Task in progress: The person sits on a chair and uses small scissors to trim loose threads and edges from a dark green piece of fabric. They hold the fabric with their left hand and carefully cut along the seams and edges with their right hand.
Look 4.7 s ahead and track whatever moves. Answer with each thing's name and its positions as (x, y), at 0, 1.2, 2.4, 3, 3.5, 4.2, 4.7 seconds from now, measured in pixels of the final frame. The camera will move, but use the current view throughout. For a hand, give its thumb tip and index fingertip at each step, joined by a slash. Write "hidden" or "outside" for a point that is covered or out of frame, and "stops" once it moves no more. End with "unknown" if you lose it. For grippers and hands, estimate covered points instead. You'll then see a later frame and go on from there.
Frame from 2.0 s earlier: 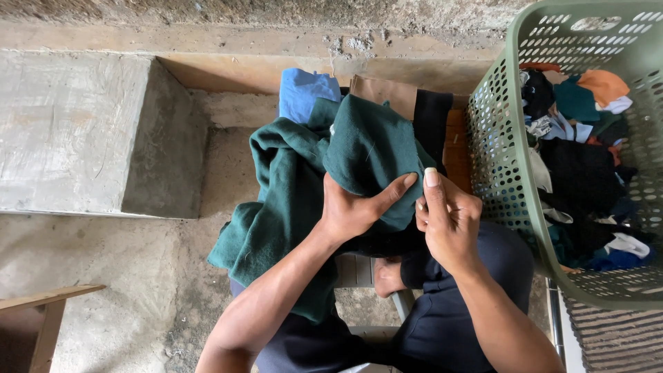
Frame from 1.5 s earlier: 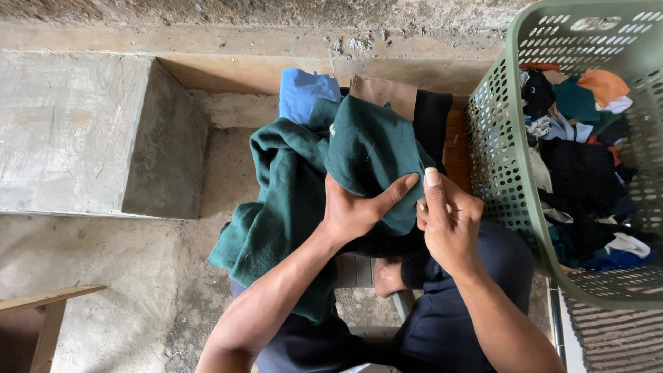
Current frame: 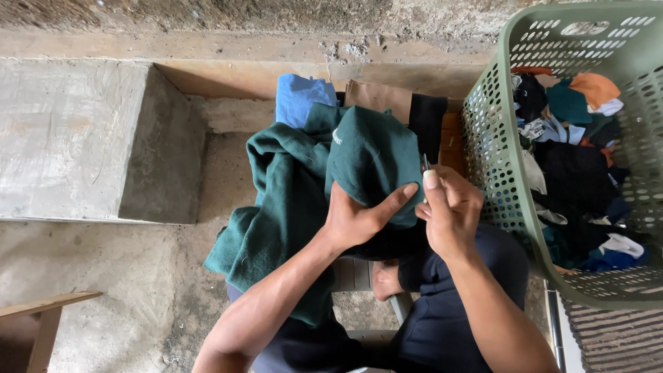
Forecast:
dark green fabric garment: (313, 181) (309, 182) (320, 166) (309, 188) (317, 184) (315, 186) (331, 185)
small metal thread scissors: (426, 169) (464, 184) (446, 230) (459, 186) (476, 170) (493, 170) (501, 177)
left hand: (415, 189)/(398, 161) (362, 138)/(403, 159) (372, 176)/(372, 154) (407, 206)/(405, 177) (408, 206)/(396, 208) (354, 225)/(342, 204) (349, 220)/(316, 246)
right hand: (428, 173)/(417, 178) (436, 198)/(441, 197) (427, 245)/(439, 250) (408, 190)/(428, 178) (435, 170)/(433, 177) (459, 158)/(456, 162) (461, 171)/(456, 174)

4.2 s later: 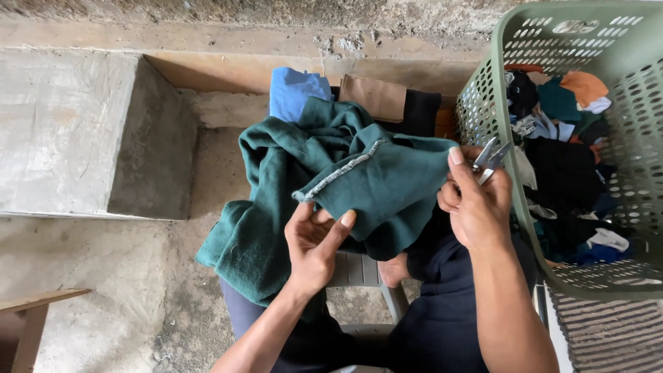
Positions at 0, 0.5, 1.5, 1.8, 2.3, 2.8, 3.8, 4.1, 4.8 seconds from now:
dark green fabric garment: (311, 178) (327, 177) (311, 169) (308, 170) (307, 169) (308, 167) (299, 172) stops
small metal thread scissors: (488, 163) (496, 170) (456, 193) (455, 190) (457, 194) (437, 191) (413, 192) stops
left hand: (350, 218)/(338, 196) (346, 211)/(313, 238) (416, 193)/(381, 173) (412, 184)/(381, 153) (414, 194)/(376, 157) (416, 186)/(372, 159) (395, 191)/(350, 172) (396, 194)/(352, 172) (400, 197)/(354, 172)
right hand: (455, 151)/(451, 155) (456, 164)/(451, 167) (415, 205)/(416, 202) (420, 192)/(420, 195) (416, 203)/(417, 186) (452, 191)/(427, 162) (415, 199)/(412, 184) stops

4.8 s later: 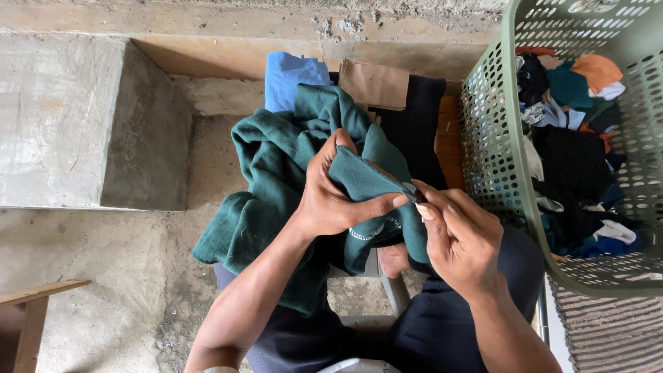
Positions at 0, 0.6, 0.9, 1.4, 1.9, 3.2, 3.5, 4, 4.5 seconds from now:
left hand: (405, 199)/(354, 172) (395, 197)/(348, 171) (396, 198)/(348, 172) (397, 199)/(347, 175) (405, 202)/(360, 179) (407, 205)/(362, 179) (413, 211)/(367, 182) stops

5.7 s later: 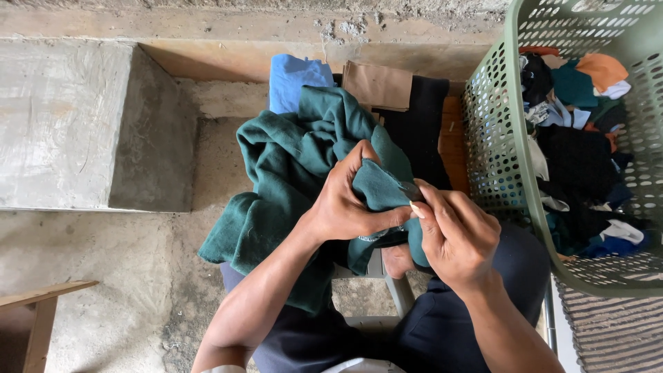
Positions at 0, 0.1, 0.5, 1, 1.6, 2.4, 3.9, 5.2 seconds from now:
small metal thread scissors: (413, 192) (413, 192) (412, 193) (414, 194) (451, 206) (438, 198) (411, 194) (431, 206)
left hand: (414, 209)/(377, 180) (413, 209)/(376, 181) (416, 210)/(378, 183) (414, 210)/(376, 183) (415, 217)/(389, 180) (408, 191)/(377, 186) (394, 203)/(370, 194) (402, 204)/(373, 192)
right hand: (414, 201)/(419, 184) (413, 201)/(419, 184) (415, 201)/(418, 187) (417, 200)/(419, 188) (423, 197)/(425, 202) (438, 186)/(423, 168) (408, 200)/(411, 186) (397, 217)/(415, 185)

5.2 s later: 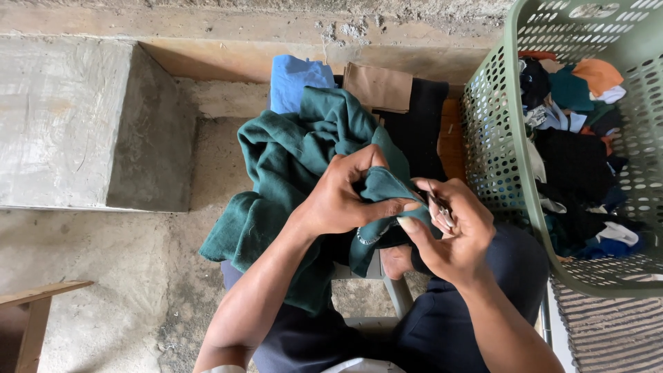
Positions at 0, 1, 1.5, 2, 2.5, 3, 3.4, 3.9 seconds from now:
small metal thread scissors: (435, 205) (474, 176) (465, 180) (452, 184) (462, 184) (467, 182) (473, 178) (485, 181)
left hand: (407, 203)/(378, 190) (379, 176)/(372, 179) (408, 191)/(368, 176) (405, 176)/(367, 170) (417, 204)/(386, 181) (405, 209)/(396, 188) (390, 197)/(380, 189) (414, 208)/(382, 189)
right hand: (401, 216)/(419, 184) (451, 190)/(441, 187) (434, 190)/(435, 197) (422, 189)/(424, 196) (406, 200)/(423, 175) (418, 195)/(430, 190) (424, 193)/(441, 193) (428, 178)/(445, 177)

